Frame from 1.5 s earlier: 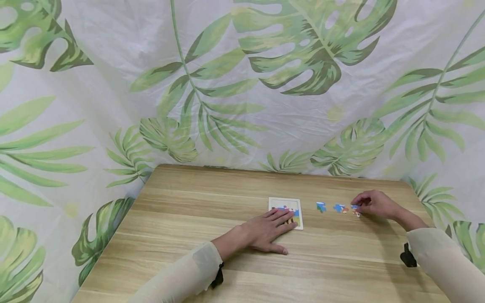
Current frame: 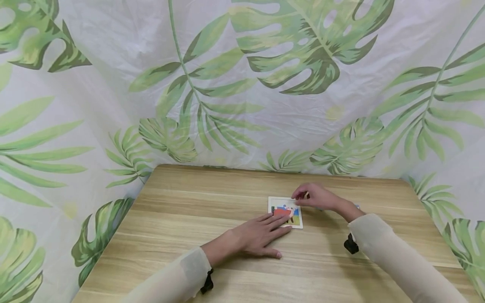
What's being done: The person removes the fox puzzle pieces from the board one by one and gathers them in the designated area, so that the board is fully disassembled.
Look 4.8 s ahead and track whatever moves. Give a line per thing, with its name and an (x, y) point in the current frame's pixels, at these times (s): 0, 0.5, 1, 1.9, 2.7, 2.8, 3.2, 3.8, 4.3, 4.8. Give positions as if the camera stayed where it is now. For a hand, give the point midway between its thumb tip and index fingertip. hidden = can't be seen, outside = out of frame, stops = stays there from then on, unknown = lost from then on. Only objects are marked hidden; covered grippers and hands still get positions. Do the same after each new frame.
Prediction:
right hand: (285, 200) (272, 202) (269, 204) (267, 207) (268, 206) (268, 207) (267, 206) (267, 206) (268, 203) (274, 201)

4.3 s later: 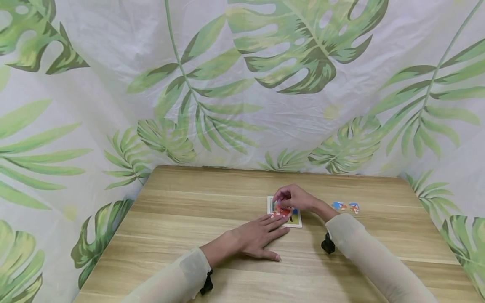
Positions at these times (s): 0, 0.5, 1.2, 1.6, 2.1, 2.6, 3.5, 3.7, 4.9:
green and red puzzle piece: (277, 208) (283, 206) (301, 210) (311, 212) (320, 216) stops
right hand: (267, 202) (273, 201) (291, 204) (301, 208) (311, 212) (312, 214) (312, 214) (309, 212) (282, 202)

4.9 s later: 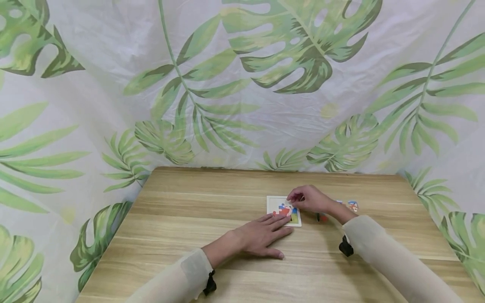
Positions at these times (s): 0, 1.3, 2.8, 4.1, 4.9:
red and blue puzzle piece: (284, 210) (284, 209) (284, 209) (292, 203) (312, 207)
right hand: (281, 202) (276, 205) (276, 204) (284, 197) (303, 201)

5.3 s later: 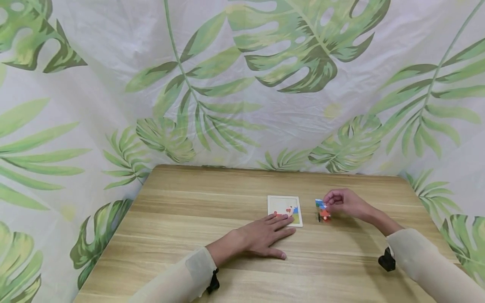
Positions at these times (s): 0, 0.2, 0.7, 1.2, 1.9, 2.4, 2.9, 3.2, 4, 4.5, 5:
red and blue puzzle piece: (324, 212) (328, 214) (337, 216) (344, 218) stops
right hand: (315, 206) (319, 207) (327, 210) (333, 211) (332, 214) (334, 212) (324, 206) (315, 203) (291, 203) (284, 205) (283, 208)

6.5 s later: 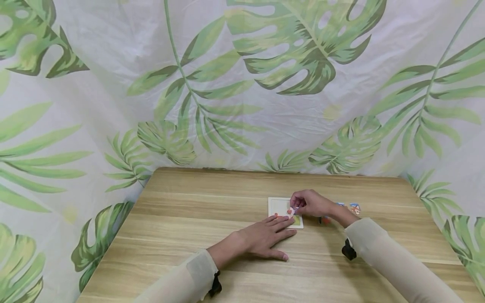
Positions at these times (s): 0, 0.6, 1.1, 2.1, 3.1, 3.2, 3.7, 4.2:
white and blue puzzle piece: (293, 211) (294, 207) (296, 205) (319, 211) (342, 215) (344, 215) (354, 218) (362, 220)
right hand: (284, 209) (285, 205) (288, 203) (307, 207) (331, 212) (332, 213) (342, 215) (349, 218)

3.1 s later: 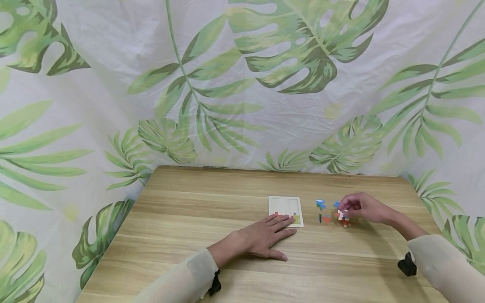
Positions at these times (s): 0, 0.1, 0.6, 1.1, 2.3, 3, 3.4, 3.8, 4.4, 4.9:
white and blue puzzle piece: (343, 215) (345, 215) (355, 217) (362, 220) stops
right hand: (331, 211) (333, 212) (343, 214) (349, 217) (349, 217) (330, 206) (313, 202) (295, 203) (275, 206) (269, 209)

